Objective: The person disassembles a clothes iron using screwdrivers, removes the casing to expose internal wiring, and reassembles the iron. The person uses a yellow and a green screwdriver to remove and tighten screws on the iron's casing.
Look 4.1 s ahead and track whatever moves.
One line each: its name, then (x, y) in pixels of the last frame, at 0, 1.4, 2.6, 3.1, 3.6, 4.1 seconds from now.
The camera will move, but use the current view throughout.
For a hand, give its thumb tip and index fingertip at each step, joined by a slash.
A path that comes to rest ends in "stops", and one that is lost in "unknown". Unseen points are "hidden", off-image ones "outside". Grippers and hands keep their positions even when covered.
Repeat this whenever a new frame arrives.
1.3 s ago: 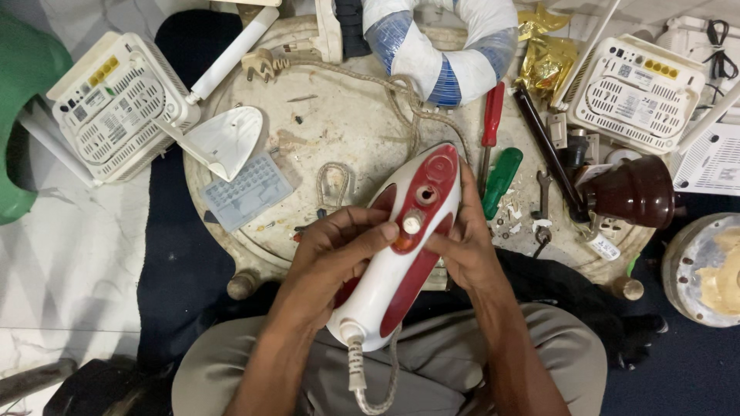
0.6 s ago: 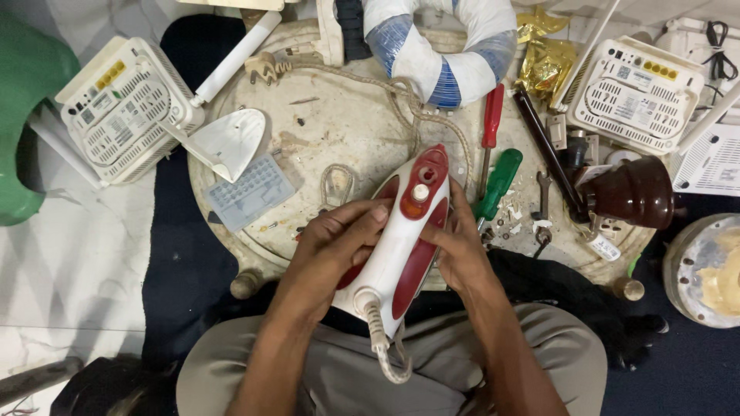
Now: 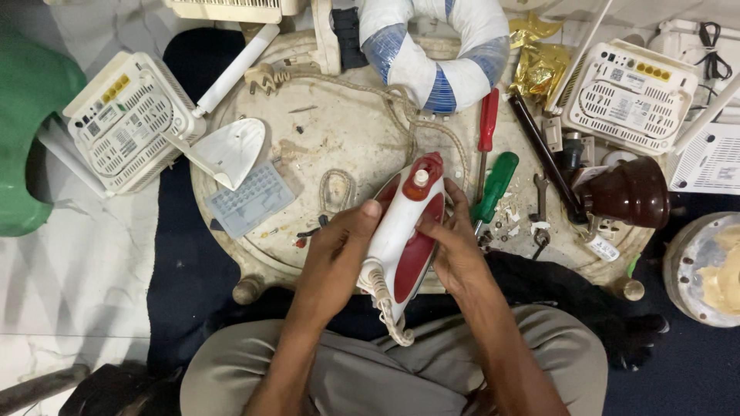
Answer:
red and white clothes iron: (401, 237) (401, 230) (432, 238) (459, 235) (455, 207) (417, 185)
left hand: (372, 207)/(388, 213) (333, 190)/(369, 213) (402, 258)/(426, 194) (409, 314)/(419, 197) (418, 282)/(410, 184) (421, 263)/(390, 165)
right hand: (419, 220)/(443, 179) (421, 214)/(443, 176) (473, 201)/(439, 193) (502, 190)/(462, 172) (479, 212)/(442, 204) (492, 216)/(442, 195)

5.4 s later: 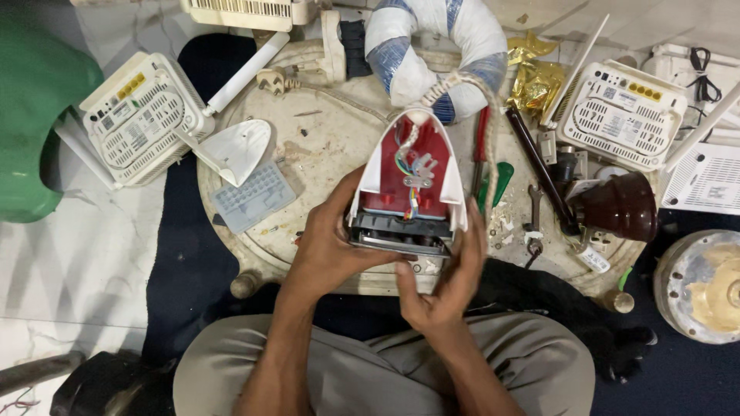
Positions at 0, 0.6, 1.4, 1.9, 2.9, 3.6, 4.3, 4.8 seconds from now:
red and white clothes iron: (410, 185) (416, 194) (434, 189) (433, 187) (443, 194) (414, 211) (423, 209) (425, 207)
left hand: (407, 253)/(380, 163) (387, 267)/(381, 167) (402, 255)/(390, 169) (403, 255)/(390, 172) (406, 254)/(397, 174) (317, 199)/(367, 189) (331, 198)/(374, 194) (334, 195)/(378, 189)
right hand: (401, 260)/(470, 222) (407, 265)/(449, 194) (421, 255)/(436, 226) (415, 252)/(435, 211) (419, 253)/(454, 195) (377, 269)/(410, 214) (390, 268)/(422, 215) (396, 266)/(424, 217)

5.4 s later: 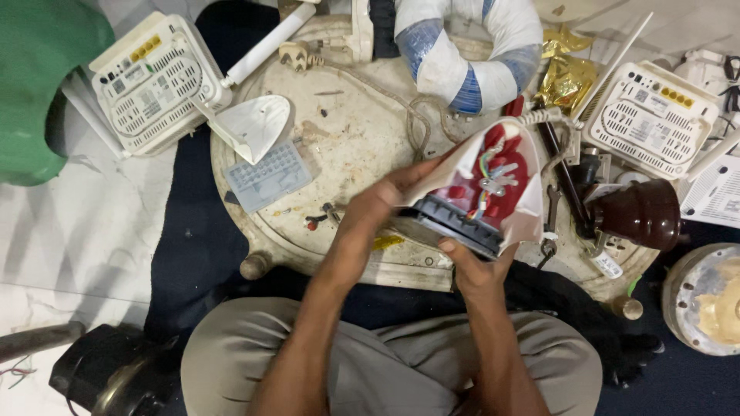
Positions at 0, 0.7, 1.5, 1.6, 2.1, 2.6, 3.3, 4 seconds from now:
left hand: (402, 202)/(427, 167) (436, 232)/(436, 167) (413, 213)/(424, 171) (418, 215)/(426, 171) (392, 210)/(400, 171) (308, 188)/(314, 182) (311, 196)/(305, 196) (427, 232)/(430, 207)
right hand: (444, 239)/(486, 196) (457, 232)/(474, 206) (458, 224)/(497, 184) (459, 224)/(498, 181) (450, 234)/(499, 191) (455, 232)/(514, 189) (452, 225)/(514, 179) (438, 243)/(484, 194)

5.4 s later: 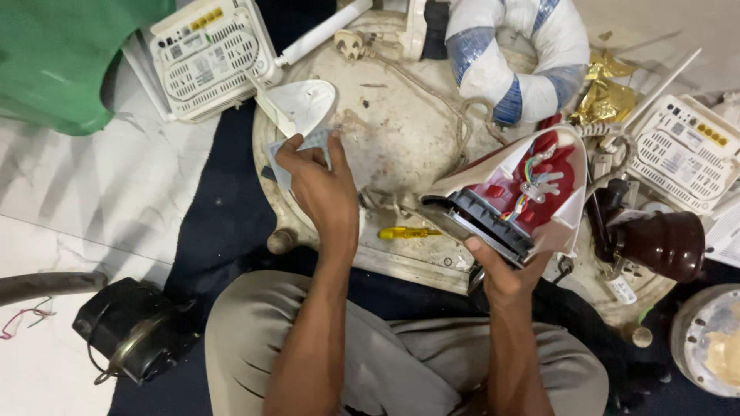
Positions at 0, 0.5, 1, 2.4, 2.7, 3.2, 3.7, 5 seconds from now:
red and white clothes iron: (511, 196) (507, 198) (510, 191) (487, 196) (494, 199) (490, 197) (490, 201) (464, 206)
white iron back cover: (299, 107) (301, 104) (328, 145) (500, 186) (510, 190) (516, 192) (510, 193) (469, 197)
left hand: (336, 138)/(303, 142) (294, 125)/(284, 135) (336, 168)/(325, 192) (462, 237)/(450, 203) (478, 211)/(467, 222) (487, 217)/(471, 229) (477, 224)/(462, 229) (528, 287)/(502, 198)
right hand: (471, 240)/(521, 201) (468, 247)/(519, 199) (469, 238)/(523, 197) (449, 249)/(464, 214) (451, 250)/(470, 213) (447, 250)/(468, 218) (445, 251)/(468, 214) (451, 246)/(475, 202)

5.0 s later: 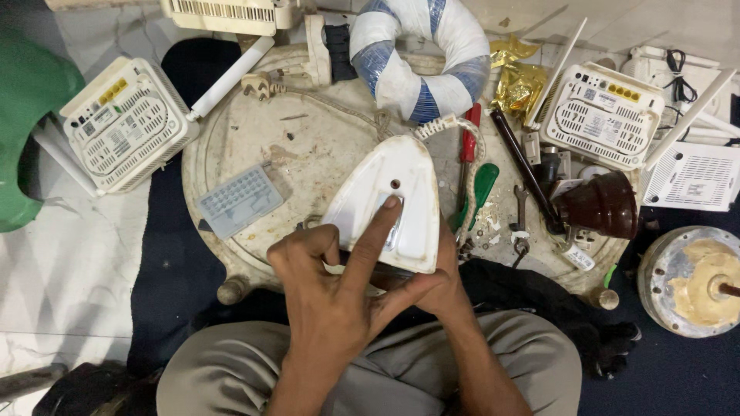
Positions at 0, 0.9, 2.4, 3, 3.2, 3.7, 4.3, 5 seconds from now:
red and white clothes iron: (391, 214) (405, 212) (408, 209) (422, 211) (417, 220) (392, 224) (390, 226) (392, 219)
white iron back cover: (387, 206) (402, 199) (407, 196) (423, 203) (428, 220) (403, 250) (397, 257) (410, 255)
left hand: (437, 286)/(385, 211) (404, 268)/(366, 200) (371, 246)/(358, 185) (361, 252)/(354, 231) (360, 263)/(356, 238) (273, 270)/(254, 241) (326, 253)/(322, 227) (390, 263)/(378, 244)
right hand: (385, 254)/(402, 207) (383, 272)/(454, 187) (396, 249)/(449, 200) (405, 258)/(460, 207) (407, 284)/(461, 226) (388, 281)/(439, 263) (381, 289)/(430, 270) (380, 299)/(425, 280)

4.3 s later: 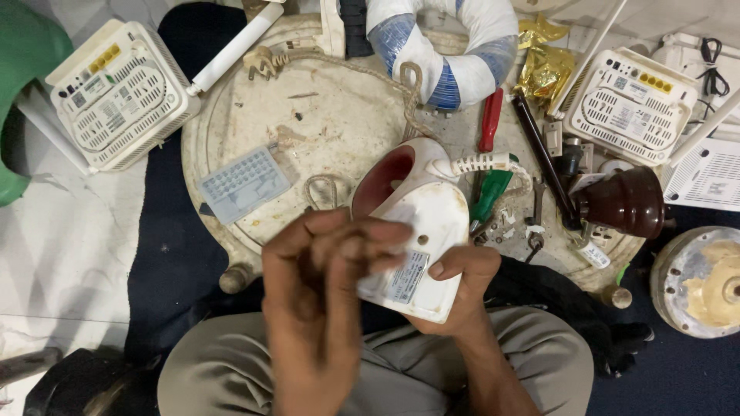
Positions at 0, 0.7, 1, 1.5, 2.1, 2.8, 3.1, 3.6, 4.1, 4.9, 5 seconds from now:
red and white clothes iron: (407, 217) (410, 211) (413, 208) (409, 205) (406, 206) (405, 202) (409, 205) (420, 213) (454, 205) (437, 204) (430, 207)
white iron back cover: (414, 251) (428, 249) (431, 249) (430, 244) (427, 245) (426, 245) (424, 253) (427, 246) (469, 219) (470, 209) (462, 210)
small metal screw: hidden hidden hidden hidden hidden hidden (428, 239) (427, 229) (481, 201) (487, 189) (480, 191)
left hand: (348, 252)/(344, 223) (419, 264)/(408, 245) (424, 268)/(429, 240) (428, 265)/(434, 233) (423, 271)/(429, 237) (428, 257)/(422, 232) (410, 254)/(407, 231) (406, 256)/(410, 232) (412, 245)/(417, 199) (370, 265)/(366, 238) (375, 262)/(372, 234)
right hand: (395, 284)/(450, 266) (394, 295)/(444, 277) (389, 296)/(444, 272) (376, 291)/(434, 269) (399, 277)/(437, 269) (383, 286)/(437, 267) (386, 298)/(444, 271) (384, 292)/(446, 263) (416, 270)/(491, 232) (419, 239)/(491, 229) (415, 244)/(484, 234)

